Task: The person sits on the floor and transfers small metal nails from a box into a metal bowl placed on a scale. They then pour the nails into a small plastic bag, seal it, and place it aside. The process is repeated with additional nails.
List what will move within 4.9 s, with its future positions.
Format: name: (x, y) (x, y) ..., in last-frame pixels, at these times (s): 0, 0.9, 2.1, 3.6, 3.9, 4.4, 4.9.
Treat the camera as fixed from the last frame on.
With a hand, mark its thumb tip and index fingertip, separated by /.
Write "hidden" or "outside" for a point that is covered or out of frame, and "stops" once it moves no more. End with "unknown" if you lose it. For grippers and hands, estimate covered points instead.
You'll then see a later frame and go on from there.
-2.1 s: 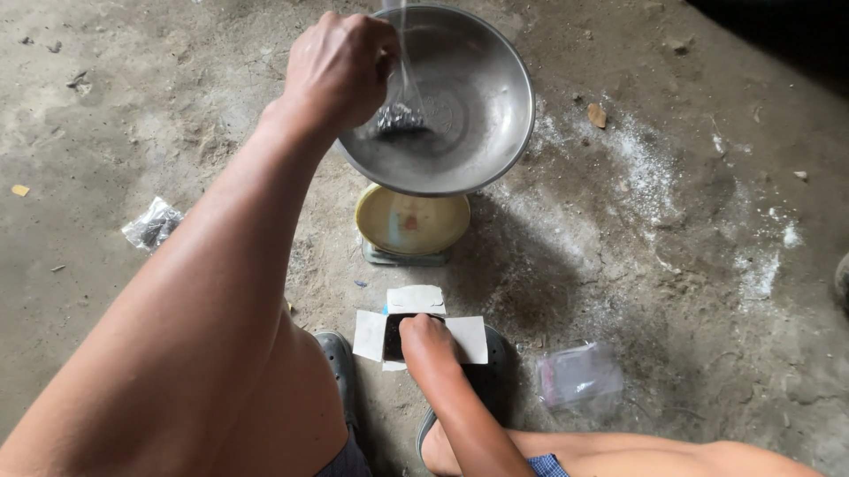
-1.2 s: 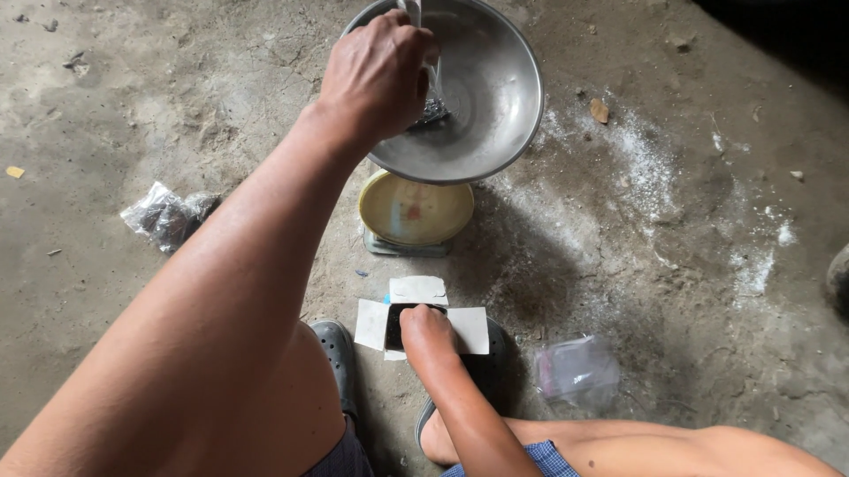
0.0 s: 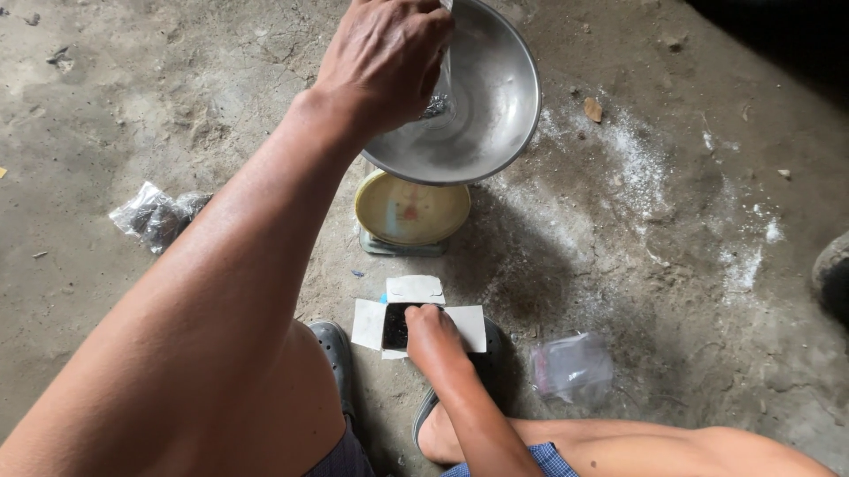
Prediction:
small clear plastic bag of nails: (436, 97) (427, 113) (433, 93) (441, 81) (438, 94) stops
left hand: (434, 45)/(429, 55) (422, 56)/(395, 68) (391, 81)/(405, 92) (412, 79)/(420, 80) (393, 86)/(434, 41) (391, 82)/(446, 26) (374, 65)/(404, 12)
right hand: (432, 329)/(420, 331) (433, 331)/(416, 335) (440, 283)/(442, 272) (450, 287)/(449, 273) (432, 332)/(432, 321) (426, 332)/(427, 320) (431, 324)/(429, 314)

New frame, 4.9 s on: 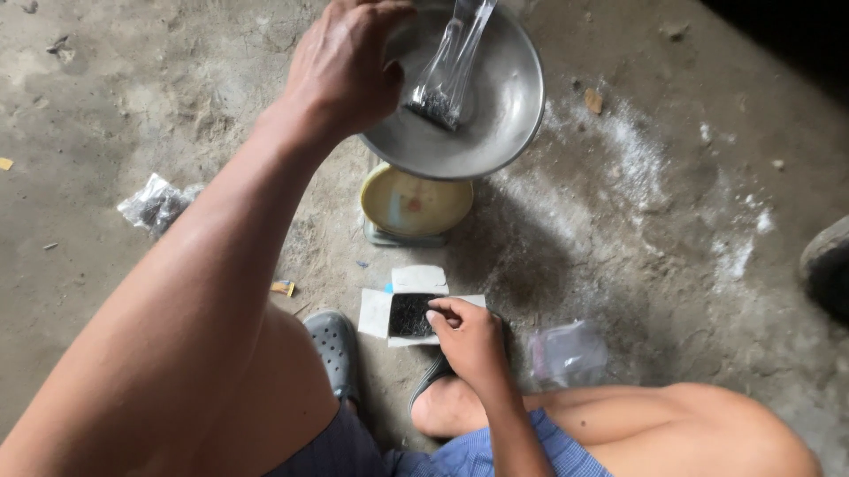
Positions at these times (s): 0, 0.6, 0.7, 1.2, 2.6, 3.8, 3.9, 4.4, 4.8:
small clear plastic bag of nails: (440, 90) (429, 100) (424, 94) (421, 168) (356, 340) (421, 347) (424, 347) (449, 353) (449, 311)
left hand: (385, 71)/(414, 20) (271, 82)/(282, 17) (257, 88)/(267, 20) (391, 195)/(423, 163) (327, 321)/(350, 314) (390, 363)/(405, 325) (394, 369)/(410, 333) (417, 350)/(437, 348) (453, 349)/(453, 299)
right hand: (434, 315)/(432, 306) (455, 83)/(466, 57) (459, 78)/(462, 67) (480, 183)/(473, 156) (429, 317)/(429, 321) (426, 370)/(426, 345) (435, 360)/(430, 351) (475, 348)/(450, 331) (470, 332)/(454, 328)

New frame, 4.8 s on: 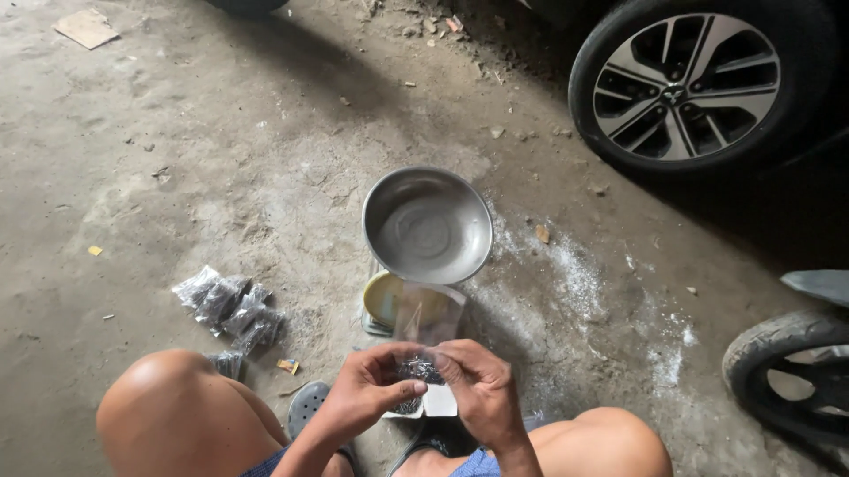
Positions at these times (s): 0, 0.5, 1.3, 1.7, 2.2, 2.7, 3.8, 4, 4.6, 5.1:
small clear plastic bag of nails: (422, 355) (412, 332) (417, 334) (418, 333) (424, 330) (427, 229) (425, 238) (425, 238) (426, 234) (426, 292)
left hand: (423, 386)/(425, 354) (417, 351)/(415, 333) (407, 354)/(410, 331) (412, 355)/(411, 334) (410, 347)/(411, 325) (347, 357)/(349, 351) (351, 369)/(356, 364) (352, 370)/(356, 365) (351, 362)/(353, 356) (427, 321)/(425, 281)
right hand: (433, 363)/(424, 363) (421, 360)/(422, 340) (419, 354)/(418, 339) (421, 358)/(425, 339) (429, 318)/(419, 312) (437, 230)/(435, 224) (442, 232)/(441, 224) (441, 231)/(443, 221) (443, 218)/(441, 217) (455, 257)/(446, 256)

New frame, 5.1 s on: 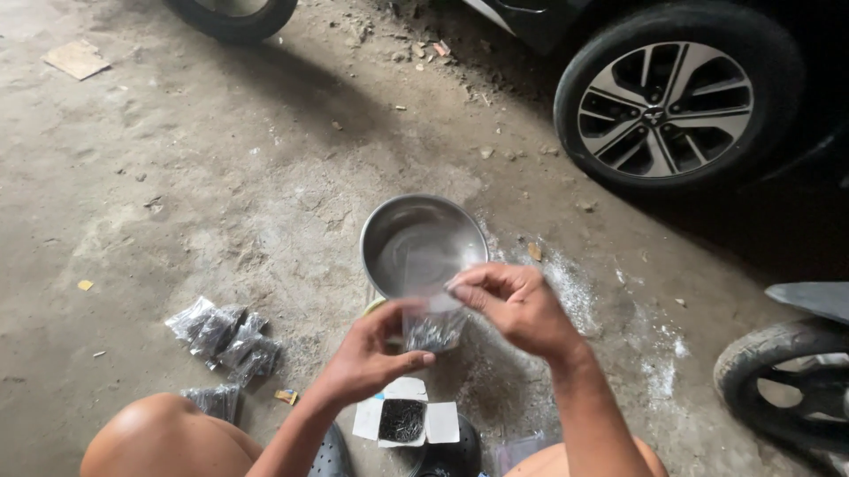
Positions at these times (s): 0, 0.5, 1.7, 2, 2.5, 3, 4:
small clear plastic bag of nails: (430, 329) (421, 371) (413, 378) (414, 380) (413, 381) (421, 379) (426, 314)
left hand: (431, 358)/(427, 315) (420, 393)/(418, 371) (410, 401)/(410, 372) (410, 402)/(400, 378) (411, 396)/(410, 385) (410, 380)/(421, 373) (424, 331)/(422, 303)
right hand: (457, 295)/(449, 294) (428, 397)/(427, 384) (415, 408)/(418, 387) (414, 407)/(421, 394) (417, 404)/(421, 388) (434, 383)/(427, 375) (436, 333)/(439, 297)

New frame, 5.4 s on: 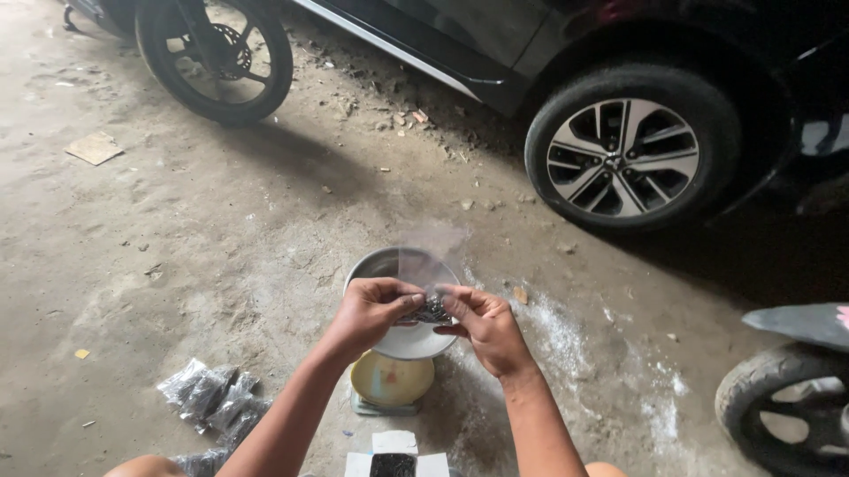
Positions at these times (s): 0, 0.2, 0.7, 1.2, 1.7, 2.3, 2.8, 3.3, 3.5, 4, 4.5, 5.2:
small clear plastic bag of nails: (430, 302) (430, 301) (422, 311) (424, 313) (419, 317) (423, 314) (419, 320) (415, 330) (415, 331) (410, 327) (412, 333) (410, 339)
left hand: (424, 299)/(422, 295) (422, 303)/(425, 296) (416, 304)/(422, 302) (411, 306)/(418, 304) (395, 308)/(407, 307) (408, 315)/(414, 312) (410, 317)/(408, 314) (408, 319)/(407, 317) (407, 319)/(405, 318) (393, 323)/(399, 321) (403, 328)/(406, 324) (403, 335)/(402, 329)
right hand: (440, 300)/(435, 294) (443, 303)/(438, 299) (437, 306)/(434, 305) (434, 311)/(426, 302) (443, 331)/(421, 305) (433, 320)/(425, 313) (419, 329)/(413, 319) (427, 327)/(418, 321) (427, 327)/(417, 319) (435, 339)/(414, 320) (421, 334)/(412, 325) (414, 342)/(406, 335)

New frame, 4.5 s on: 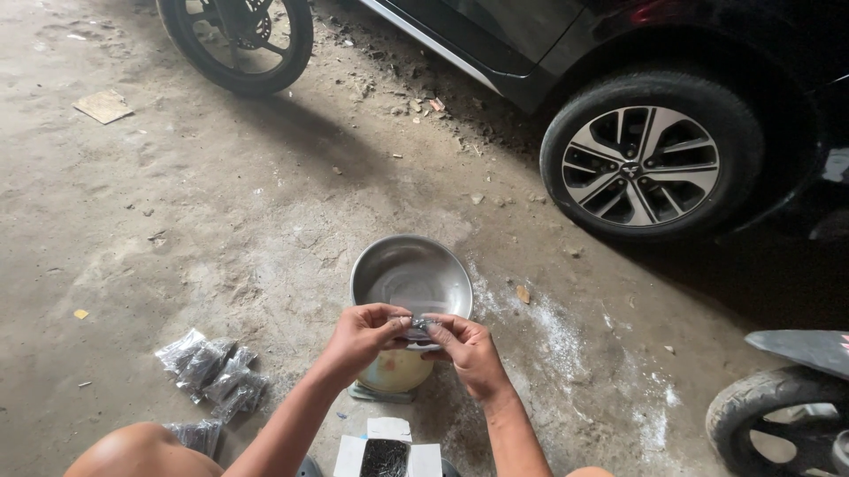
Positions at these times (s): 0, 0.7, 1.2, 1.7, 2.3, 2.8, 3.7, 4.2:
small clear plastic bag of nails: (419, 329) (416, 334) (413, 335) (415, 337) (404, 354) (410, 364) (401, 343) (408, 341)
left hand: (410, 322)/(413, 319) (410, 329)/(409, 323) (404, 323)/(413, 323) (399, 324)/(410, 325) (402, 346)/(416, 351) (400, 354)/(412, 358) (387, 333)/(399, 329) (398, 338)/(404, 326)
right hand: (428, 330)/(420, 320) (421, 338)/(413, 330) (429, 333)/(422, 329) (441, 327)/(432, 322) (408, 341)/(407, 326) (423, 333)/(420, 335) (527, 368)/(533, 360) (513, 361)/(519, 347)

